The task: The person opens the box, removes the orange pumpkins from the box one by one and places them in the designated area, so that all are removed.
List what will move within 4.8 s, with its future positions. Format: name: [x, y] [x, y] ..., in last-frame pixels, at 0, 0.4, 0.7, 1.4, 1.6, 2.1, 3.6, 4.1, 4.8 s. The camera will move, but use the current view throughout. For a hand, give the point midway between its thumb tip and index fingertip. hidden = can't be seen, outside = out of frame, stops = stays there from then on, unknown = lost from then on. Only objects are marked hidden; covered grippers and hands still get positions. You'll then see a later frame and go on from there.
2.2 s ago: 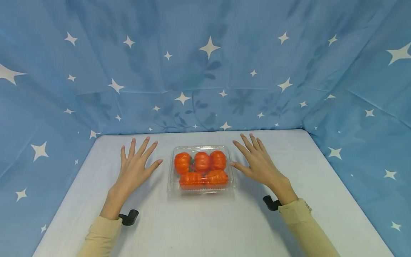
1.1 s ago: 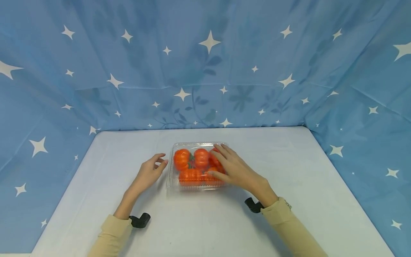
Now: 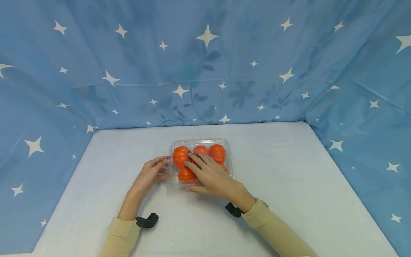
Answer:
clear plastic clamshell box: [201, 163] [201, 163] [201, 164] [201, 164] [201, 164] [201, 163] [203, 162] [201, 162] [192, 162]
small orange pumpkin: [217, 153] [217, 153] [217, 153] [217, 153] [217, 153] [217, 153] [219, 152] [217, 152] [209, 150]
left hand: [171, 160] [170, 161] [170, 162] [170, 163] [170, 163] [170, 163] [174, 166] [172, 166] [163, 164]
right hand: [189, 177] [189, 177] [189, 177] [188, 177] [188, 178] [187, 177] [191, 168] stops

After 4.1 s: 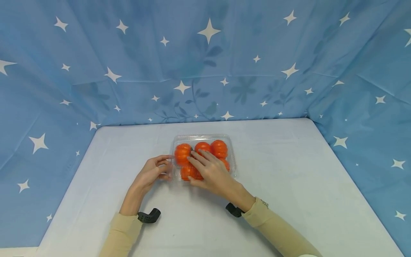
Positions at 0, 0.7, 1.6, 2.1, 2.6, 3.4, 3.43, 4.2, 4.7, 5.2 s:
clear plastic clamshell box: [203, 159] [194, 159] [187, 158] [184, 158] [181, 157] stops
small orange pumpkin: [219, 149] [211, 147] [204, 147] [201, 147] [198, 146] stops
small orange pumpkin: [202, 149] [194, 149] [188, 150] [185, 150] [182, 149] stops
left hand: [174, 162] [166, 161] [157, 160] [155, 160] [152, 160] stops
right hand: [191, 168] [193, 168] [195, 167] [195, 167] [203, 161] [203, 162] [203, 162] [205, 161] stops

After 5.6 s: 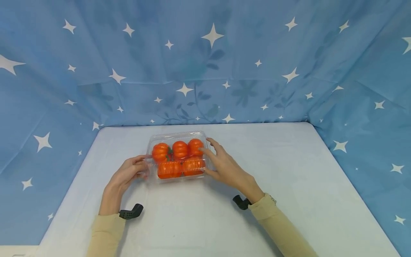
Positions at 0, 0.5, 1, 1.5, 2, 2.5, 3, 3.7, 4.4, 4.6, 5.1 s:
clear plastic clamshell box: [179, 157] [179, 156] [177, 156] [177, 155] [177, 156] [178, 157] [178, 161] [178, 165] stops
small orange pumpkin: [196, 148] [194, 149] [194, 149] [194, 149] [194, 155] [195, 156] [195, 160] [195, 165] stops
small orange pumpkin: [180, 150] [179, 151] [179, 151] [179, 151] [178, 157] [178, 158] [178, 162] [177, 167] stops
left hand: [152, 161] [152, 161] [150, 161] [150, 160] [150, 162] [150, 162] [150, 164] [150, 170] stops
right hand: [204, 159] [206, 145] [204, 132] [206, 125] [206, 120] [206, 121] [208, 122] [208, 132] [207, 137] [208, 137] [212, 140]

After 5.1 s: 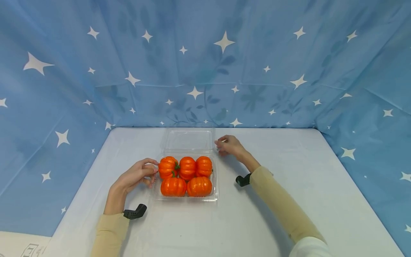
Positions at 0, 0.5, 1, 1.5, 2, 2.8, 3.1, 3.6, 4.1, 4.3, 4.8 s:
right hand: [220, 142] [218, 150] [214, 157] [210, 163] [207, 165] [207, 167] [207, 166] [204, 162] stops

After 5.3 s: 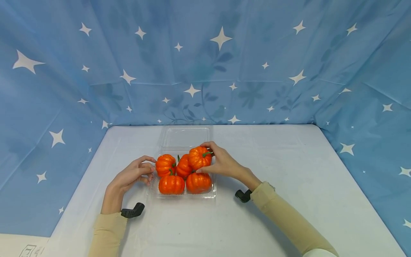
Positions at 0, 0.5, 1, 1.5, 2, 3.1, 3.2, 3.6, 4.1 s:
small orange pumpkin: [200, 158] [202, 158] [205, 157] [215, 153] [225, 152] [243, 152] [244, 152] [246, 149] [247, 146]
right hand: [202, 158] [203, 158] [207, 157] [217, 154] [227, 152] [245, 153] [246, 152] [249, 150] [250, 147]

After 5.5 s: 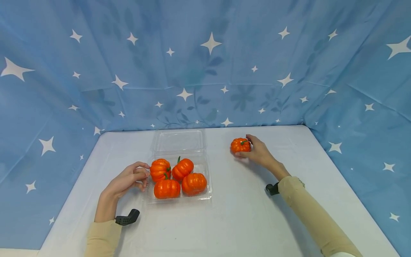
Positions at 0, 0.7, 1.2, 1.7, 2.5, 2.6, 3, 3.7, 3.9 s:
right hand: [245, 144] [241, 140] [228, 143] [214, 151] [198, 159] [196, 160] [190, 163] [184, 168] [184, 170]

